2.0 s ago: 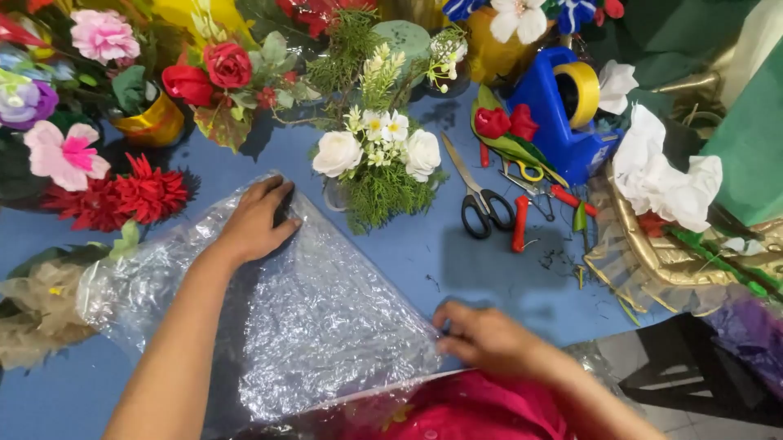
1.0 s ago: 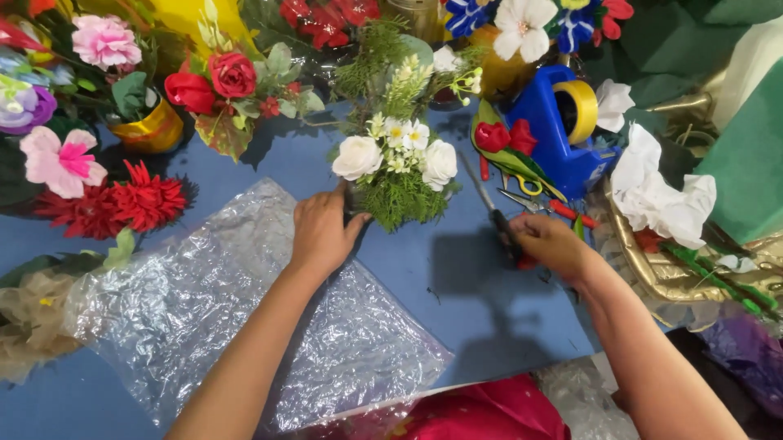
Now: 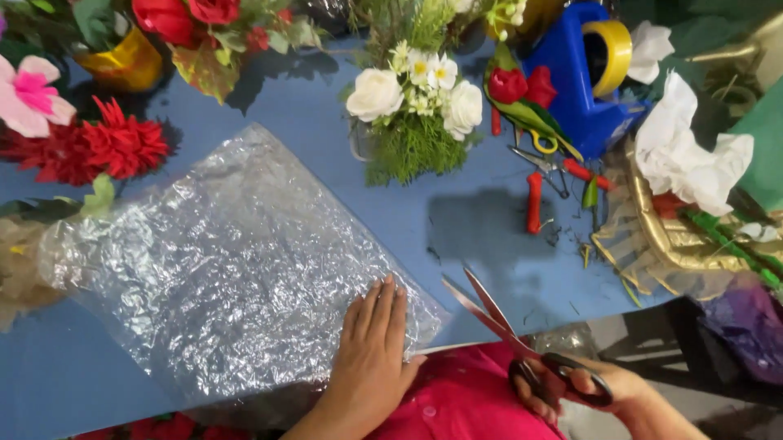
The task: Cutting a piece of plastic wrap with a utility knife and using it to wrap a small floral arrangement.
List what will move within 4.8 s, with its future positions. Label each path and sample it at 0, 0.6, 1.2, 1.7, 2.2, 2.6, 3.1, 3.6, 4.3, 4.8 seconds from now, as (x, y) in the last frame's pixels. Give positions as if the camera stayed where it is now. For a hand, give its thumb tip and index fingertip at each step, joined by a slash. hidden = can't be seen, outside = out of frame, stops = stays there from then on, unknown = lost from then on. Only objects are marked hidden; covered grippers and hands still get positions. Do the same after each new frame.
black-handled scissors: (516, 345) (547, 324) (476, 250) stops
pink utility knife: hidden hidden hidden hidden hidden (599, 229) (575, 183) (585, 180) (493, 235) (435, 266)
left hand: (426, 355)/(403, 291) (425, 339)/(403, 278) (425, 331)/(409, 277) (415, 329)/(402, 278) (416, 332)/(404, 279) (418, 332)/(408, 280) (412, 335)/(403, 281) (384, 321)/(372, 269) (457, 306)/(449, 261) (431, 262)/(442, 240)
right hand: (589, 376)/(536, 406) (595, 364)/(543, 369) (511, 301)/(514, 257) unknown

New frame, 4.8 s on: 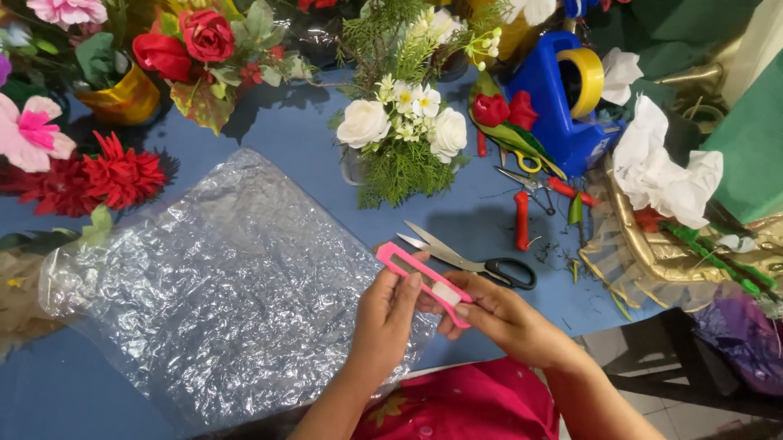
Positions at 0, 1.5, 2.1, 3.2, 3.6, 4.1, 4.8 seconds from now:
pink utility knife: (423, 282) (404, 291) (410, 304) (402, 285) (402, 283) (409, 283) (410, 302)
left hand: (419, 278)/(430, 257) (385, 280)/(420, 244) (397, 275)/(434, 259) (397, 265)/(425, 247) (394, 263)/(424, 249) (398, 268)/(430, 250) (396, 274)/(426, 251)
right hand: (455, 307)/(429, 284) (426, 312)/(423, 336) (417, 333)/(410, 343) (415, 298)/(411, 326) (414, 292)/(411, 321) (417, 283)/(421, 318) (414, 307)/(392, 295)

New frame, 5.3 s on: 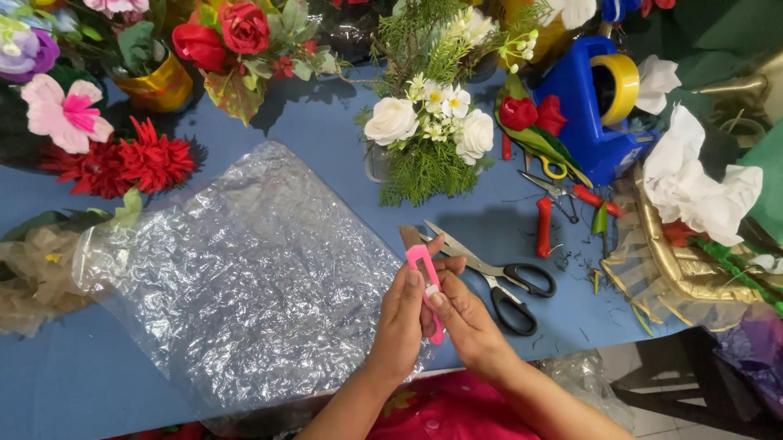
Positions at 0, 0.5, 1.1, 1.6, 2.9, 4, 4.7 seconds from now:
black-handled scissors: (489, 273) (489, 273) (479, 262) (551, 214) (577, 211) stops
pink utility knife: (427, 292) (436, 293) (382, 298) (386, 308) (506, 280) (462, 278) (463, 284)
left hand: (415, 271)/(445, 241) (425, 275)/(452, 247) (365, 278)/(391, 260) (366, 288)/(387, 271) (436, 384)/(421, 321) (444, 327)/(424, 284) (418, 303)/(418, 307)
right hand: (432, 292)/(431, 316) (436, 279)/(438, 316) (471, 277)/(484, 245) (546, 224)/(551, 208) (507, 290)/(494, 273) (450, 287)/(456, 273) (446, 301)/(455, 280)

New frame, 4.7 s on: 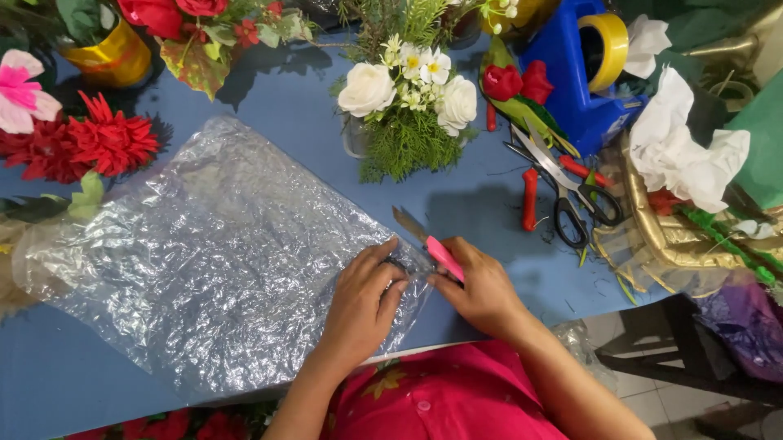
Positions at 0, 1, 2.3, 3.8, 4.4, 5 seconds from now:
pink utility knife: (448, 263) (523, 315) (477, 291) (458, 274) (435, 270) (430, 271)
left hand: (401, 284)/(401, 287) (397, 282)/(407, 266) (414, 297)/(415, 271) (420, 301)/(419, 261) (418, 296)/(409, 243) (350, 277)/(337, 223)
right hand: (431, 280)/(439, 258) (519, 326)/(506, 299) (477, 303)/(473, 280) (456, 282)/(450, 263) (452, 281)/(418, 255) (455, 285)/(418, 258)

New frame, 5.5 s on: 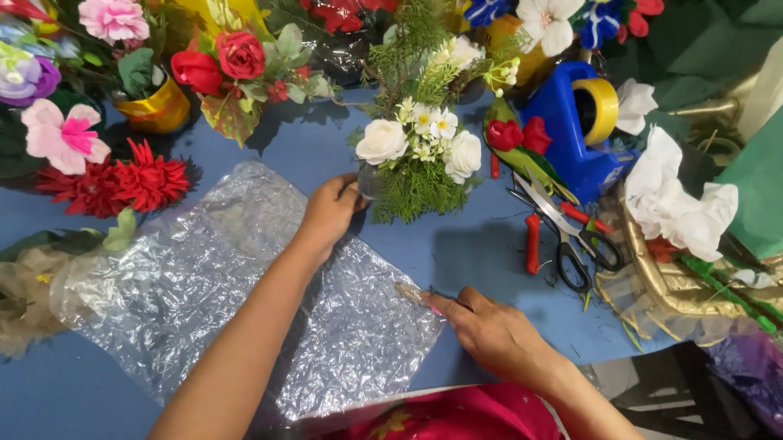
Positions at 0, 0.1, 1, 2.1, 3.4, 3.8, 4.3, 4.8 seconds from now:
clear plastic wrap sheet: (245, 302) (245, 302) (253, 303) (252, 303) (254, 303) (257, 304) stops
pink utility knife: (440, 309) (440, 310) (454, 336) (454, 325) (461, 309) (464, 296) (447, 285) (423, 280)
left hand: (354, 186)/(361, 176) (361, 187)/(369, 176) (396, 323)/(356, 266) (402, 327)/(354, 265) stops
right hand: (463, 323)/(425, 297) (462, 323)/(425, 297) (464, 352)/(451, 311) (465, 336)/(451, 301) (462, 320)/(454, 289) (464, 308)/(455, 277) (445, 297)/(438, 268) (427, 290)/(411, 260)

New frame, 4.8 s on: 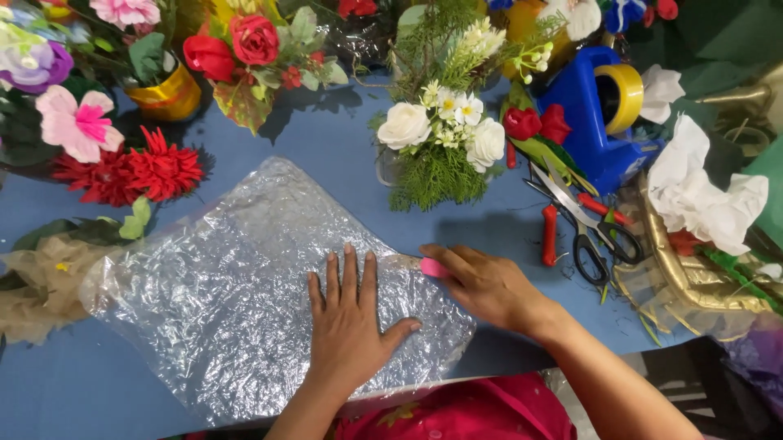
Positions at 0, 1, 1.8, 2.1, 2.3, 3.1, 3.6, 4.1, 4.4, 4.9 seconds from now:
clear plastic wrap sheet: (275, 297) (277, 310) (285, 302) (286, 301) (286, 299) (283, 298) (284, 299) (280, 305) (277, 316) (264, 329)
pink utility knife: (438, 270) (417, 277) (428, 271) (419, 268) (421, 264) (427, 249) (416, 240) (390, 246) (393, 265) (376, 289)
left hand: (420, 319)/(368, 254) (377, 317)/(336, 258) (359, 301)/(308, 242) (361, 300)/(309, 242) (361, 301)/(309, 242) (362, 303)/(308, 242) (362, 304)/(308, 243) (348, 306)/(302, 247) (314, 322)/(284, 259) (325, 308)/(281, 253)
right hand: (441, 281)/(426, 250) (425, 296)/(390, 271) (436, 283)/(420, 252) (426, 281)/(407, 248) (429, 276)/(411, 244) (433, 262)/(418, 229) (423, 252)/(404, 215) (395, 265)/(350, 244) (406, 283)/(352, 262) (395, 303)/(364, 275)

